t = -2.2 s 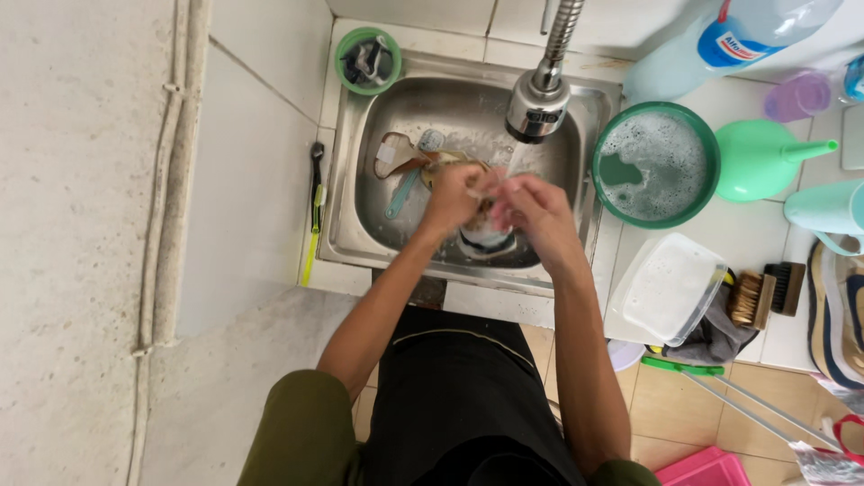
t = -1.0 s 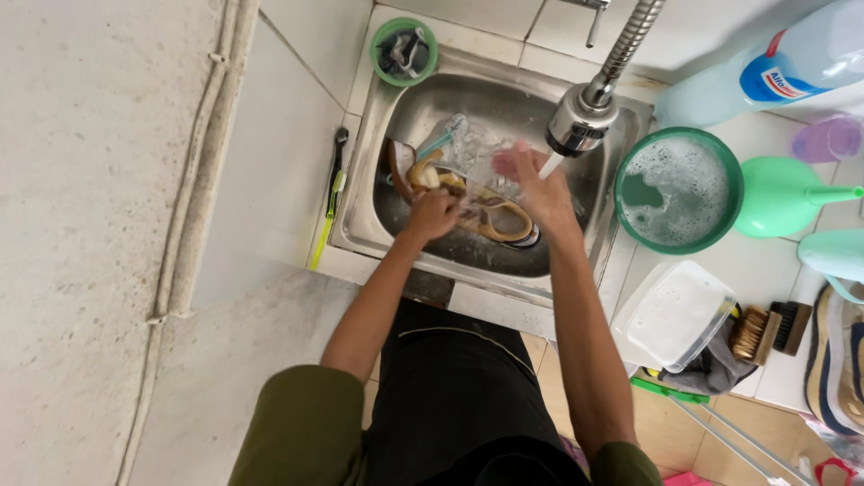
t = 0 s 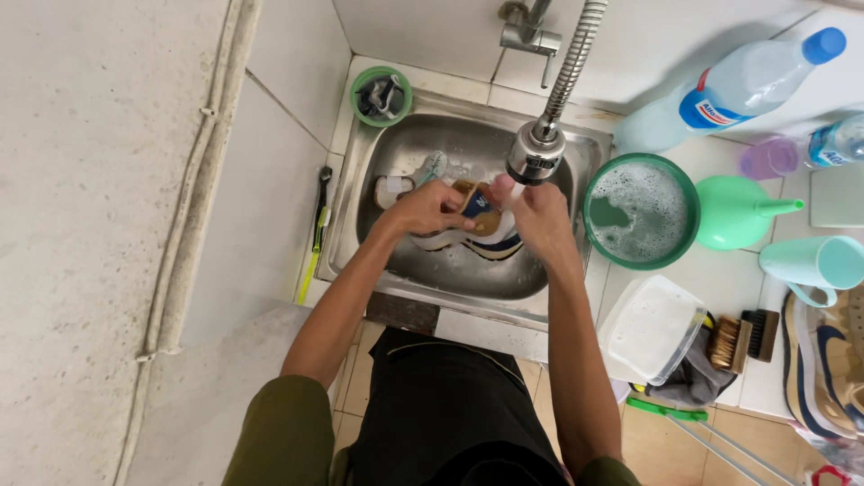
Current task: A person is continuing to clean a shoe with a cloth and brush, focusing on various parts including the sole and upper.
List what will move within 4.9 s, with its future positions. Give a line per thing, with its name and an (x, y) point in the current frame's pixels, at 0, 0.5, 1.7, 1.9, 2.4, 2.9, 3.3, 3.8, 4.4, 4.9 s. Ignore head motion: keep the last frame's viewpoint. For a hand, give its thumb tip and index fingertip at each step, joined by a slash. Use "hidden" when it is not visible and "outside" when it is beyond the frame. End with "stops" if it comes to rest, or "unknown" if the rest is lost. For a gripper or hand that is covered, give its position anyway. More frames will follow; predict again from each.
brown and tan sneaker: (462, 219) (449, 229) (453, 236) (446, 241) (463, 242) (452, 239) (441, 235) (458, 238) stops
left hand: (478, 230)/(451, 230) (495, 272)/(484, 272) (478, 239)/(476, 242) (492, 274)/(495, 226) (432, 205)/(430, 205) (497, 271)/(481, 255) (478, 263)/(468, 256) (420, 242)/(420, 226) (418, 246)/(419, 240) (449, 243)/(444, 247)
right hand: (508, 192)/(500, 199) (485, 191)/(470, 221) (482, 183)/(450, 200) (482, 189)/(456, 205) (491, 200)/(475, 213) (469, 208)/(458, 218) (470, 210)/(452, 220) (421, 241)/(418, 233) (427, 238)/(422, 229) (474, 208)/(463, 207)

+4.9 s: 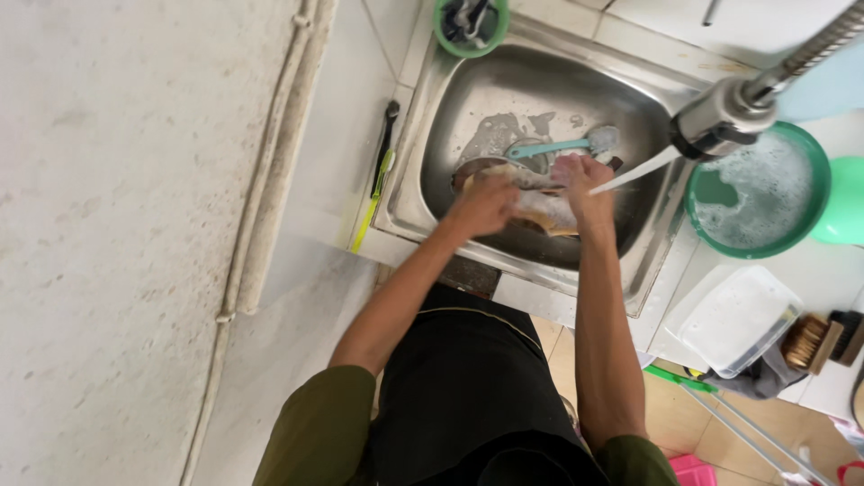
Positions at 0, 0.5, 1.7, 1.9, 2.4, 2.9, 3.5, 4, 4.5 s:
teal long-handled brush: (562, 144) (562, 144) (562, 144) (562, 144) (569, 144) (601, 148) (576, 233) (557, 244) (572, 228)
left hand: (521, 203)/(514, 207) (541, 217)/(541, 195) (524, 146)/(515, 158) (481, 135)/(490, 154) (521, 217)/(511, 207) (521, 209)/(514, 206) (588, 167)/(579, 187) (546, 167)/(553, 176) (539, 151)/(552, 176)
right hand: (560, 168)/(545, 165) (571, 163)/(552, 172) (574, 155)/(540, 153) (537, 139)/(534, 125) (549, 160)/(549, 147) (563, 172)/(570, 152) (597, 275)/(578, 278) (594, 143)/(560, 164) (583, 186)/(574, 200)

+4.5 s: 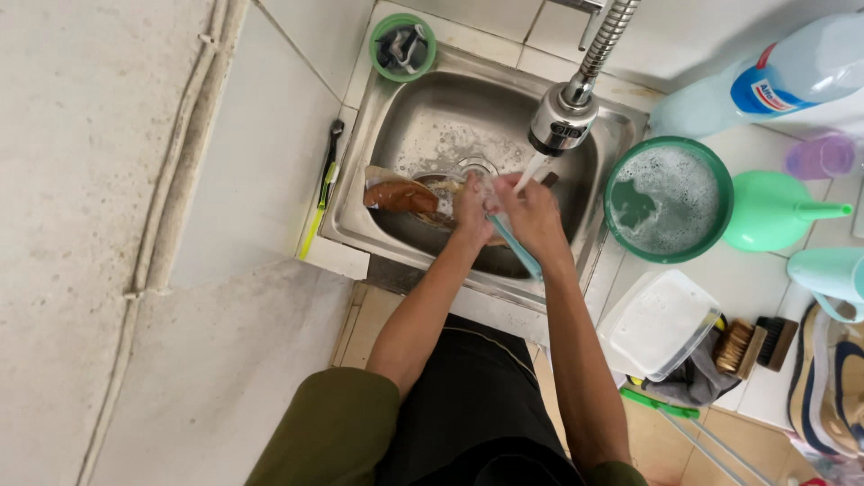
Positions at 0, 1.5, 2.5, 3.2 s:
brown and tan sneaker: (443, 205) (471, 146) (476, 156) (486, 157)
teal long-handled brush: (510, 239) (477, 171) hidden (486, 189)
left hand: (470, 166)/(482, 189) (466, 175)/(451, 147) (477, 148)/(462, 147) (477, 153)/(462, 144)
right hand: (498, 193)/(495, 207) (487, 199)/(481, 180) (482, 187)/(484, 158) (488, 204)/(483, 193)

